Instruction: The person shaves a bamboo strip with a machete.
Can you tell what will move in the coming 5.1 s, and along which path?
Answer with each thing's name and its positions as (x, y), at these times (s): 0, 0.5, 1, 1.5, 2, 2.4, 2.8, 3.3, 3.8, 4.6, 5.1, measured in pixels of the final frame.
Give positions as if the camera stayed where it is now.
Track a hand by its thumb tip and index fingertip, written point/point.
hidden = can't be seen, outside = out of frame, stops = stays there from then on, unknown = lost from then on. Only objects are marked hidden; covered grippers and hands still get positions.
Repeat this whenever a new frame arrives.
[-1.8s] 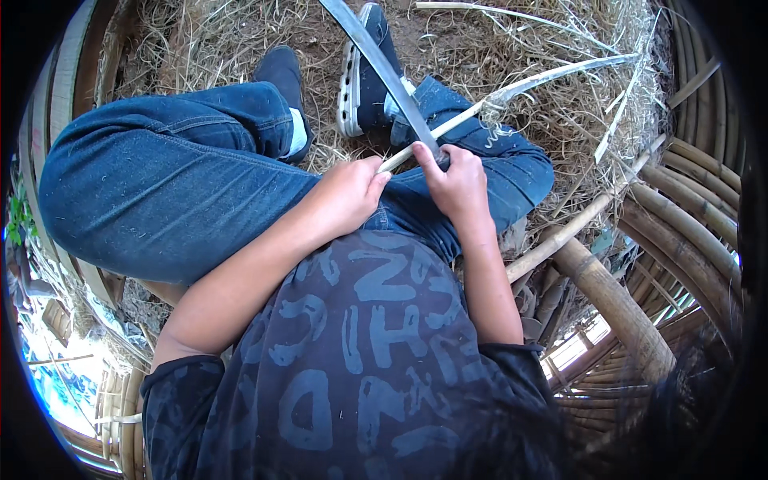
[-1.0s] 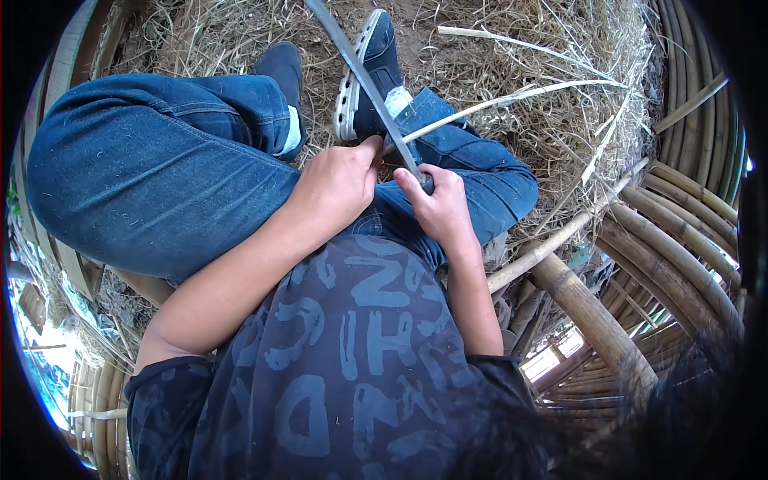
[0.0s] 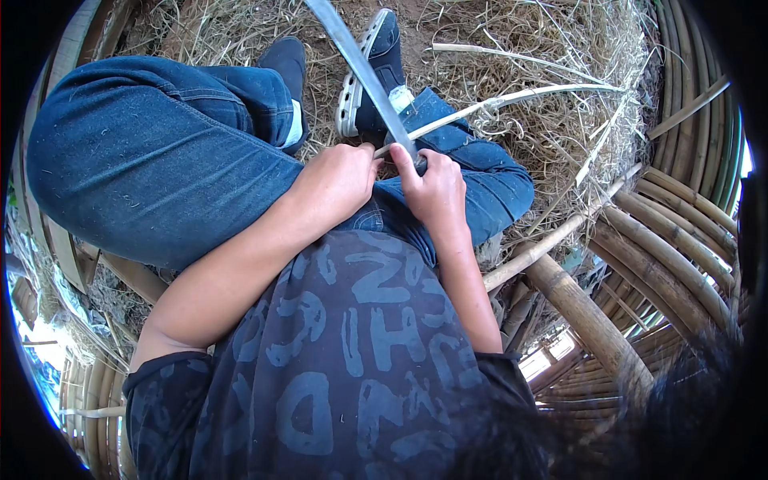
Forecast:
machete with black handle: (364, 72) (374, 73) (378, 71) (379, 71) (382, 76) (445, 83) (361, 95) (456, 75) (408, 80) (512, 88) (433, 78)
long thin bamboo strip: (490, 103) (487, 103) (486, 102) (492, 104) (494, 103) (493, 103) (503, 103) (513, 103) (500, 98) (518, 104) (518, 103)
left hand: (375, 161)/(363, 163) (381, 162)/(363, 167) (382, 162)/(364, 168) (384, 164)/(365, 169) (385, 162)/(365, 172) (383, 164)/(362, 175) (379, 167)/(356, 179) (384, 161)/(362, 177) (382, 163)/(361, 174) (383, 175)/(370, 198) (374, 168)/(356, 188)
right hand: (390, 150)/(419, 162) (401, 148)/(432, 154) (409, 147)/(441, 153) (417, 149)/(449, 155) (424, 151)/(455, 165) (463, 155)/(486, 165) (407, 171)/(438, 184) (457, 154)/(479, 175) (453, 153)/(477, 173) (480, 162)/(487, 174) (459, 161)/(468, 161)

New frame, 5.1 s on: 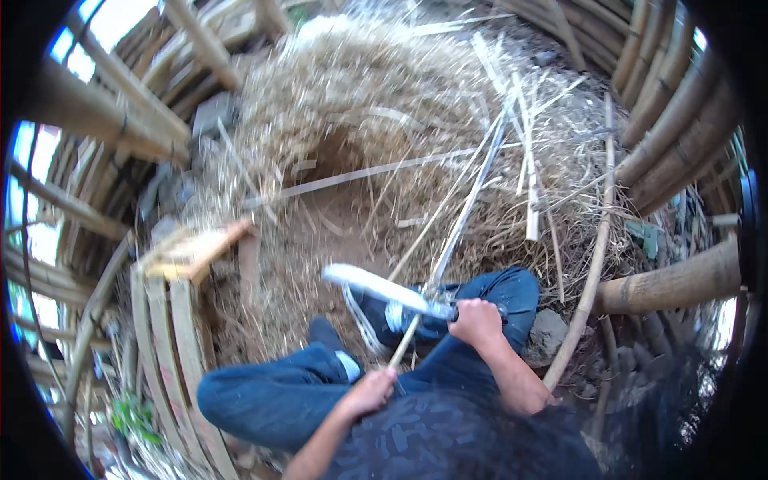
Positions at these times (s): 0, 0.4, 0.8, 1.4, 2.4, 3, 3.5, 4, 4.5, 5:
machete with black handle: (394, 292) (387, 284) (383, 278) (396, 257) (410, 265) (411, 261) (412, 262) (417, 260) (397, 270) (408, 269)
long thin bamboo strip: (448, 252) (451, 214) (441, 213) (450, 236) (448, 258) (449, 257) (454, 243) (453, 240) (452, 244) (452, 246)
left hand: (394, 368)/(391, 384) (375, 351)/(374, 362) (377, 347)/(374, 354) (413, 348)/(409, 353) (423, 347)/(420, 352) (423, 346)/(420, 354) (414, 349)/(411, 355) stops
right hand: (452, 321)/(462, 313) (440, 319)/(446, 312) (434, 323)/(437, 315) (442, 307)/(450, 296) (460, 308)/(469, 300) (453, 312)/(463, 306) (464, 302)/(475, 295) (463, 304)/(474, 300) (447, 314)/(457, 309) (451, 315)/(462, 308)

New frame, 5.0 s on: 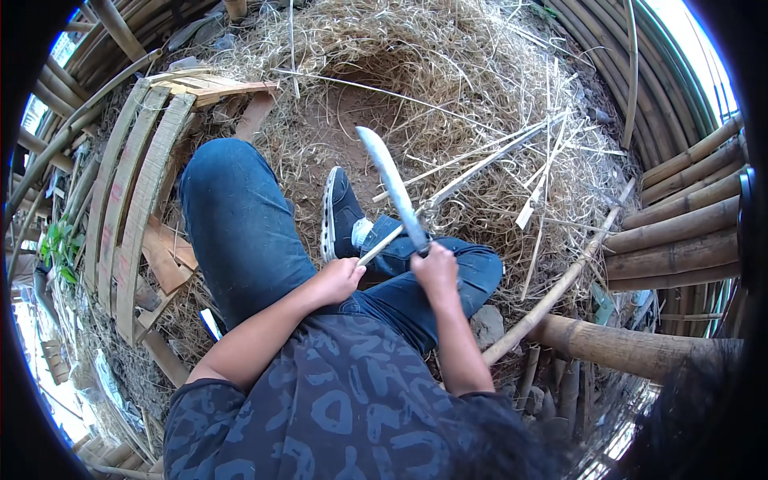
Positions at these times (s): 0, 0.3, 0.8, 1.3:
machete with black handle: (397, 190) (407, 179) (450, 203) (386, 185)
left hand: (365, 267)/(356, 275) (368, 266)/(358, 274) (371, 270)/(365, 281) (359, 256)/(353, 255)
right hand: (415, 253)/(427, 252) (428, 243)/(439, 243) (420, 244)/(422, 249) (371, 267)/(380, 279)

